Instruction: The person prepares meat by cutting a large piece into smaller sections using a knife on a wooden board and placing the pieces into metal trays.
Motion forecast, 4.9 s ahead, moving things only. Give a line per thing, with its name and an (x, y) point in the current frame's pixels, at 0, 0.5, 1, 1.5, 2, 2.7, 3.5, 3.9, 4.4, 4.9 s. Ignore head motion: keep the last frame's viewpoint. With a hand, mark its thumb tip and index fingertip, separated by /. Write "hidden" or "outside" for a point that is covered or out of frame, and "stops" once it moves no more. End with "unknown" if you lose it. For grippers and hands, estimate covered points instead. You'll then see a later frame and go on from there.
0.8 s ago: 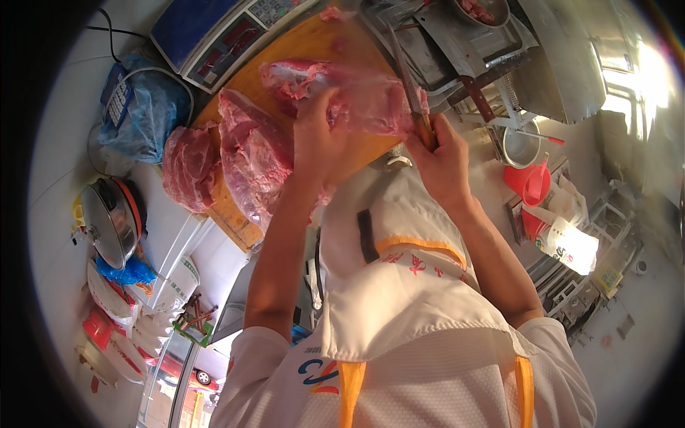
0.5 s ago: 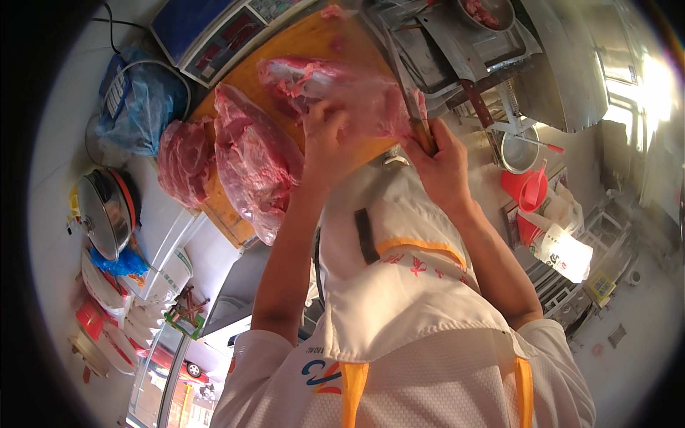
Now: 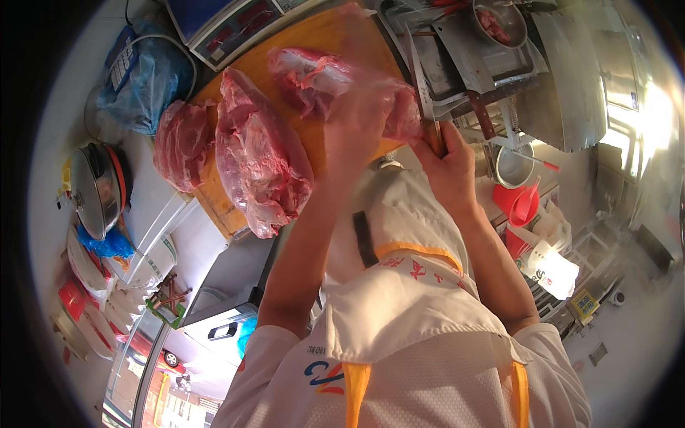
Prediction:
wooden-handled knife: (424, 94) (436, 92) (427, 78) (401, 85) (396, 78) (403, 57) (419, 73) (413, 83) stops
left hand: (376, 110)/(372, 97) (387, 132)/(387, 117) (372, 97)/(365, 98) (367, 106)/(363, 107) (368, 102)/(364, 103) (379, 104)/(382, 103) (378, 99)/(369, 101) (372, 104)/(366, 105) (354, 110)/(349, 108) (353, 114)/(349, 112)
right hand: (413, 142)/(431, 147) (439, 135)/(453, 131) (449, 112)/(461, 105) (437, 100)/(438, 90) (426, 74)/(417, 66) (444, 54)/(427, 41) (459, 71)/(445, 56) (454, 77)/(435, 65) (461, 67)/(446, 60) (455, 75)/(441, 66)

